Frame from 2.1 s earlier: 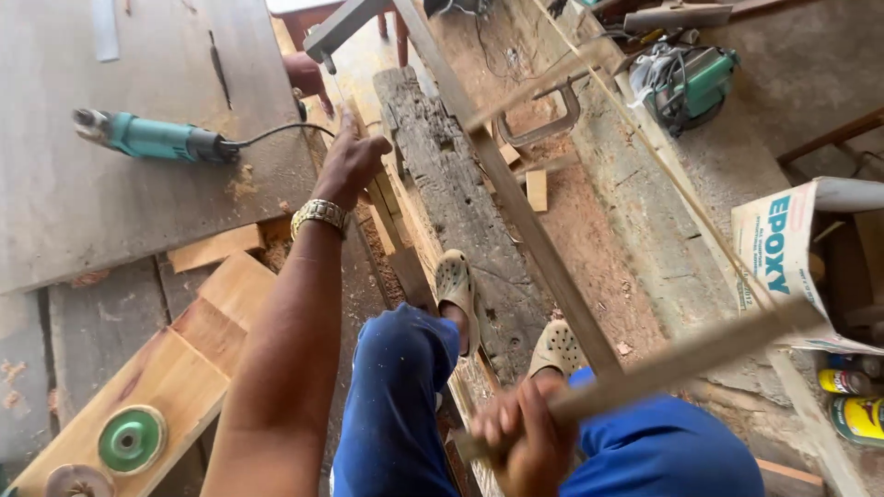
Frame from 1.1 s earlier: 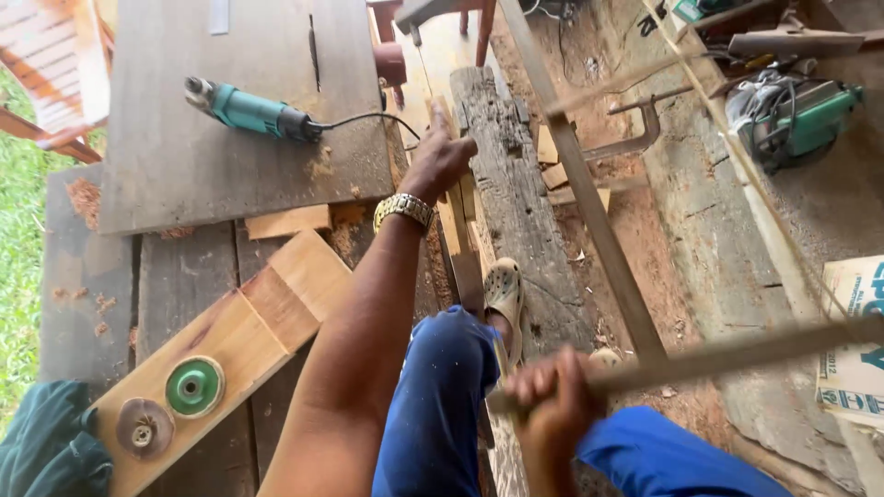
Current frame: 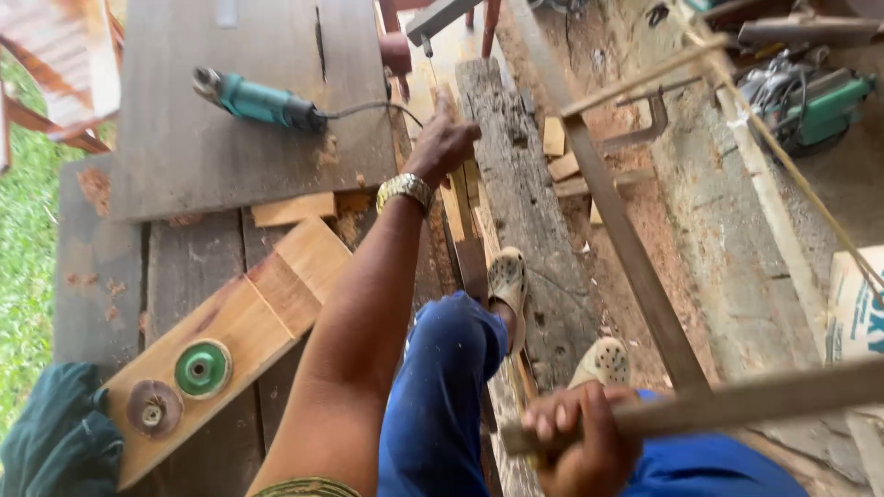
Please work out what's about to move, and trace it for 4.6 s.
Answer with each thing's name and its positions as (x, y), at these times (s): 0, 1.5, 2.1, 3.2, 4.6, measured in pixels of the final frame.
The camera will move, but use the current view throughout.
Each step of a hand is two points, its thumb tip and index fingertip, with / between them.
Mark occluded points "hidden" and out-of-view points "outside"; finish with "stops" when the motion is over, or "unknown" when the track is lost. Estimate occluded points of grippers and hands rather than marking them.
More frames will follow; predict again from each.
wooden frame bow saw: (590, 162) (605, 192) (586, 161) (556, 103) (555, 96)
left hand: (472, 133)/(431, 93) (460, 124)/(447, 123) (470, 139)/(431, 86) stops
right hand: (599, 389)/(595, 402) (615, 451)/(599, 466) (586, 380)/(587, 390) (555, 296)/(553, 314) (549, 292)/(551, 310)

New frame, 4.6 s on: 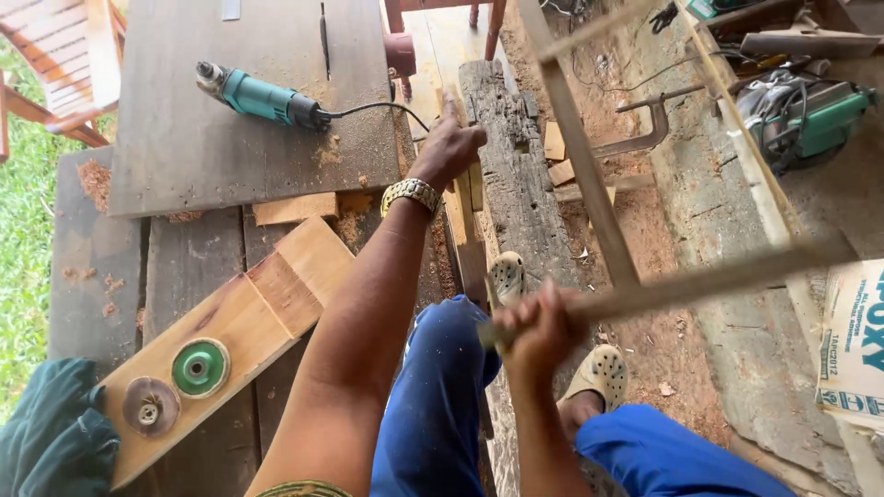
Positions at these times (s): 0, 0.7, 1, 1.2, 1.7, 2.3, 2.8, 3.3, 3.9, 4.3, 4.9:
wooden frame bow saw: (564, 110) (569, 121) (594, 178) (600, 225) (589, 183) (590, 142) (579, 137) (584, 220) (593, 220) (585, 132) (572, 119)
left hand: (478, 141)/(441, 93) (479, 144)/(439, 100) (483, 146)/(445, 100) (472, 122)/(468, 142) (468, 138)/(466, 137) (445, 142)/(443, 127) (449, 133)/(443, 117) (412, 161)/(435, 139) (425, 129)/(424, 119) (468, 139)/(453, 95) (477, 141)/(447, 97)
right hand: (553, 301)/(554, 319) (555, 315)/(562, 329) (584, 398)/(589, 408) (598, 473)/(598, 472) (562, 399)/(567, 414) (529, 311)/(531, 329) (531, 310)/(531, 330) (579, 481)/(584, 491) (580, 475)/(590, 487) (530, 302)/(535, 317) (535, 293)/(539, 312)

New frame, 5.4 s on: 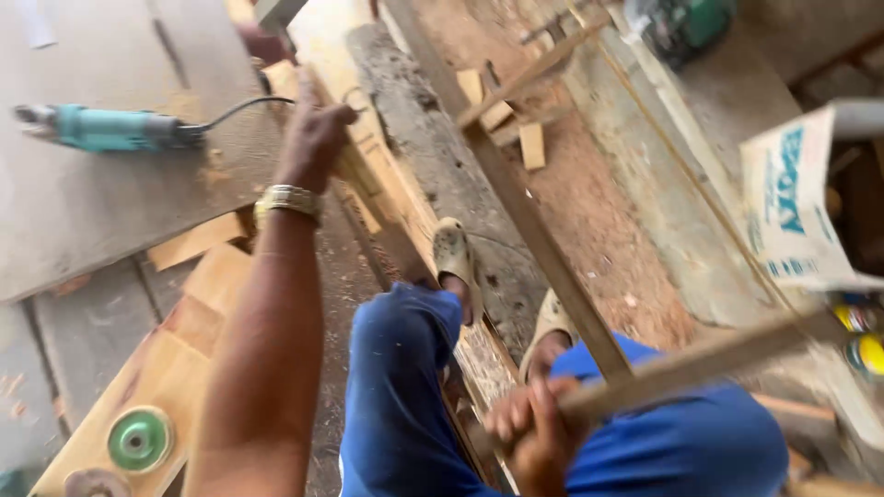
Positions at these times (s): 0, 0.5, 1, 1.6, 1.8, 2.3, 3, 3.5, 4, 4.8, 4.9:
wooden frame bow saw: (495, 166) (492, 155) (438, 69) (423, 53) (464, 111) (426, 52) (424, 53) (474, 116) (505, 155) (487, 127) (451, 79)
left hand: (346, 105)/(306, 64) (353, 109)/(303, 77) (356, 122)/(313, 83) (345, 109)/(298, 69) (349, 105)/(300, 67) (354, 112)/(295, 69) (350, 108)/(293, 74) (354, 113)/(298, 73) (355, 116)/(301, 79) (354, 108)/(297, 73) (355, 113)/(298, 73)
right hand: (537, 379)/(540, 381) (549, 396)/(552, 399) (472, 272)/(482, 285) (458, 242)/(467, 258) (513, 332)/(520, 341) (457, 236)/(464, 253) (460, 243)/(469, 257) (515, 324)/(515, 341) (569, 415)/(570, 417) (533, 358)/(542, 362) (493, 294)/(502, 299)

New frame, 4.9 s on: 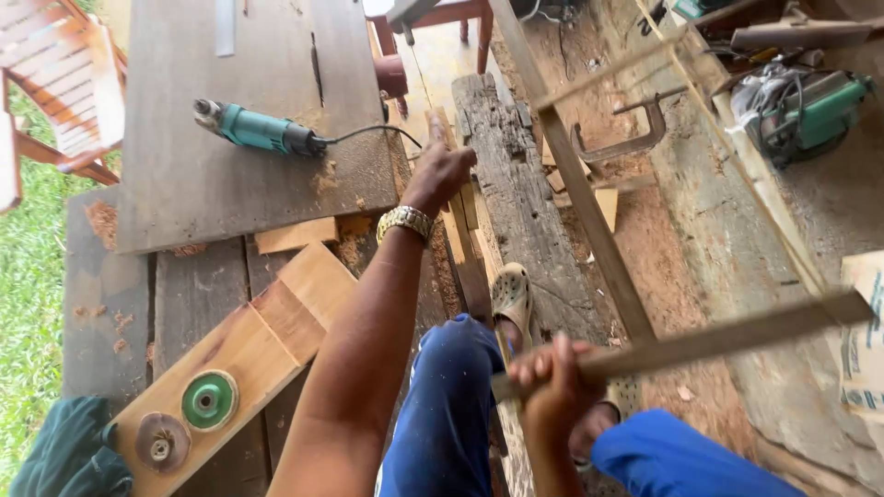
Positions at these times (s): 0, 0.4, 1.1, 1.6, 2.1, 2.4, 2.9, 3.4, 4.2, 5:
wooden frame bow saw: (564, 149) (593, 195) (596, 186) (550, 111) (560, 152) (537, 108) (559, 129) (480, 99) (491, 43) (604, 61)
left hand: (466, 161)/(423, 120) (468, 165)/(434, 138) (472, 164)/(417, 128) (468, 164)/(416, 124) (468, 162)/(421, 130) (450, 133)/(425, 127) (436, 145)/(407, 148) (447, 156)/(429, 129) (464, 147)/(445, 136) (426, 207)/(431, 194)
right hand: (562, 350)/(571, 357) (600, 438)/(623, 432) (588, 389)/(609, 370) (546, 294)/(568, 279) (556, 337)/(573, 330) (532, 248)/(546, 255) (574, 292)/(592, 287) outside outside (645, 272)/(666, 237)

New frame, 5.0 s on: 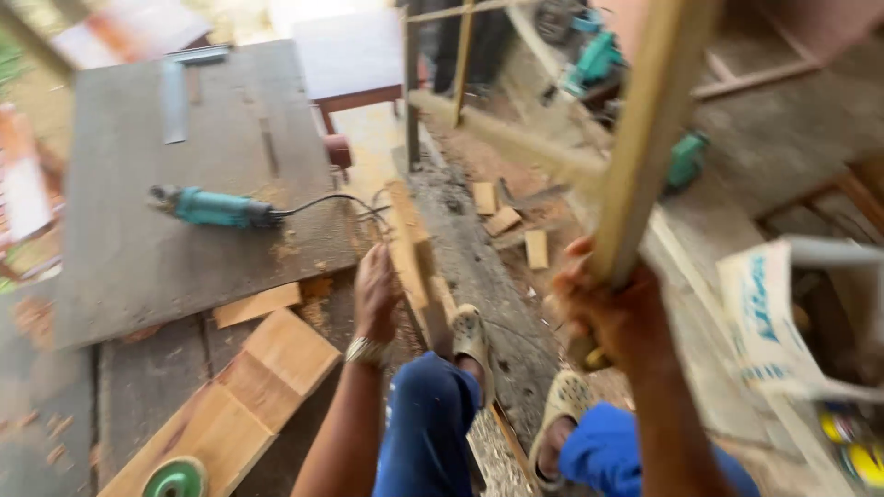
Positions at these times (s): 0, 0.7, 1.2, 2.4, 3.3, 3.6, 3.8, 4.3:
wooden frame bow saw: (514, 141) (615, 338) (609, 281) (643, 269) (648, 266) stops
left hand: (391, 256)/(393, 245) (450, 481)/(389, 424) (465, 434)/(421, 379) (461, 402)/(402, 358) (465, 402)/(410, 358) (469, 397)/(410, 357) stops
right hand: (566, 281)/(576, 254) (607, 429)/(615, 410) (609, 355)/(634, 322) (642, 343)/(664, 323) (646, 335)/(668, 316) stops

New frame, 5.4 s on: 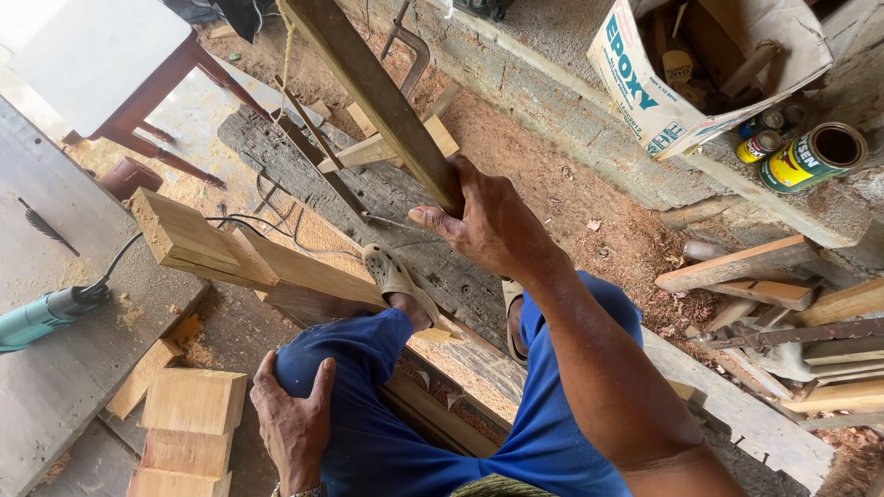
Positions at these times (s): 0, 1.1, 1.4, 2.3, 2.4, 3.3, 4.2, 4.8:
wooden frame bow saw: (376, 141) (401, 123) (398, 116) (389, 135) stops
left hand: (329, 359)/(267, 354) (329, 361)/(309, 338) stops
right hand: (413, 218)/(440, 178) (411, 206)/(440, 169) (394, 187)/(425, 148) (427, 214)/(440, 161) (437, 211)/(446, 158) (424, 207)/(445, 162) (424, 204)/(450, 154) (425, 204)/(454, 154)

